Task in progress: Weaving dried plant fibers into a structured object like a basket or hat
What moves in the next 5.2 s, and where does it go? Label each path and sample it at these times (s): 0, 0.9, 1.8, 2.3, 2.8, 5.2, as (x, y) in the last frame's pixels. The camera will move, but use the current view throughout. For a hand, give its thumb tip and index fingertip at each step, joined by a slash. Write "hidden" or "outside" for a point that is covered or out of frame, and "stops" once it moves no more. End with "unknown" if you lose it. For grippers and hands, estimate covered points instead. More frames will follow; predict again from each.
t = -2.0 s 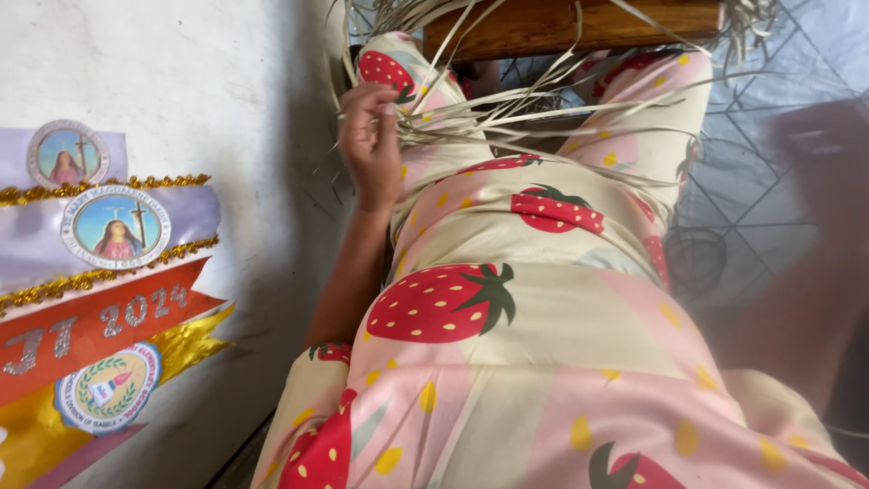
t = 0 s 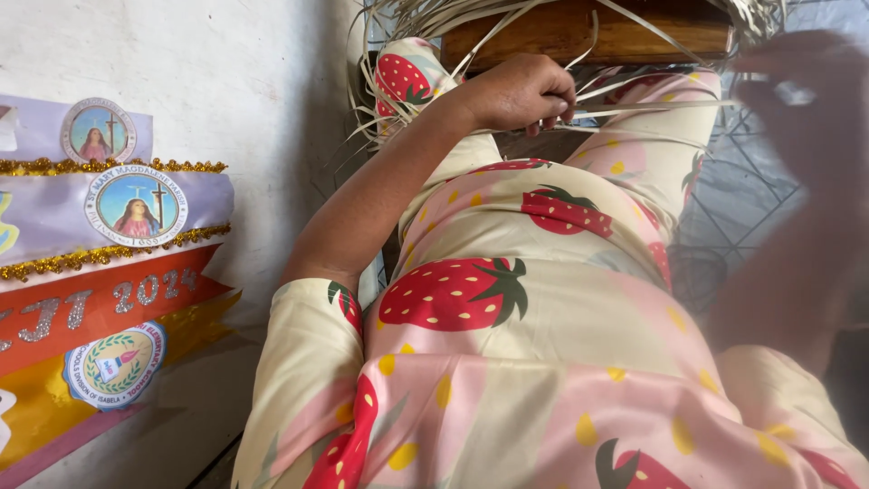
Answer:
bunch of partly woven dried palm strips: (475, 106) (467, 109) (480, 113) (472, 103) (457, 104) (437, 114)
left hand: (556, 112)/(562, 124) (535, 104)/(538, 102) (497, 105)/(505, 115) (493, 77)/(507, 70) (519, 120)/(526, 122) (392, 95)/(378, 127)
right hand: (711, 95)/(705, 60) (584, 105)/(573, 92) (601, 95)/(595, 94) (580, 80)/(581, 87) (551, 129)/(555, 125) (501, 49)/(514, 49)

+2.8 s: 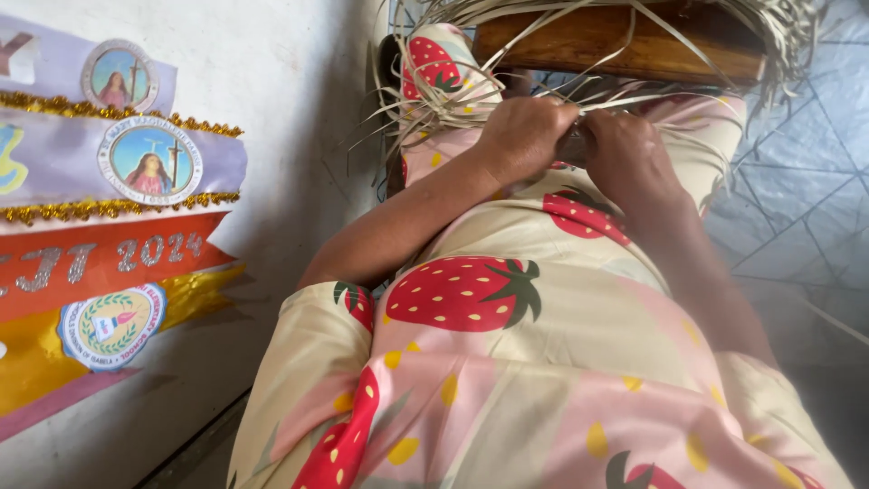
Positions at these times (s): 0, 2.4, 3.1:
bunch of partly woven dried palm strips: (496, 102) (474, 109) (460, 95)
left hand: (556, 126)/(563, 129) (432, 83)/(411, 113) (450, 117)/(438, 122)
right hand: (586, 140)/(590, 137) (544, 54)/(556, 55) (471, 152)/(478, 150)

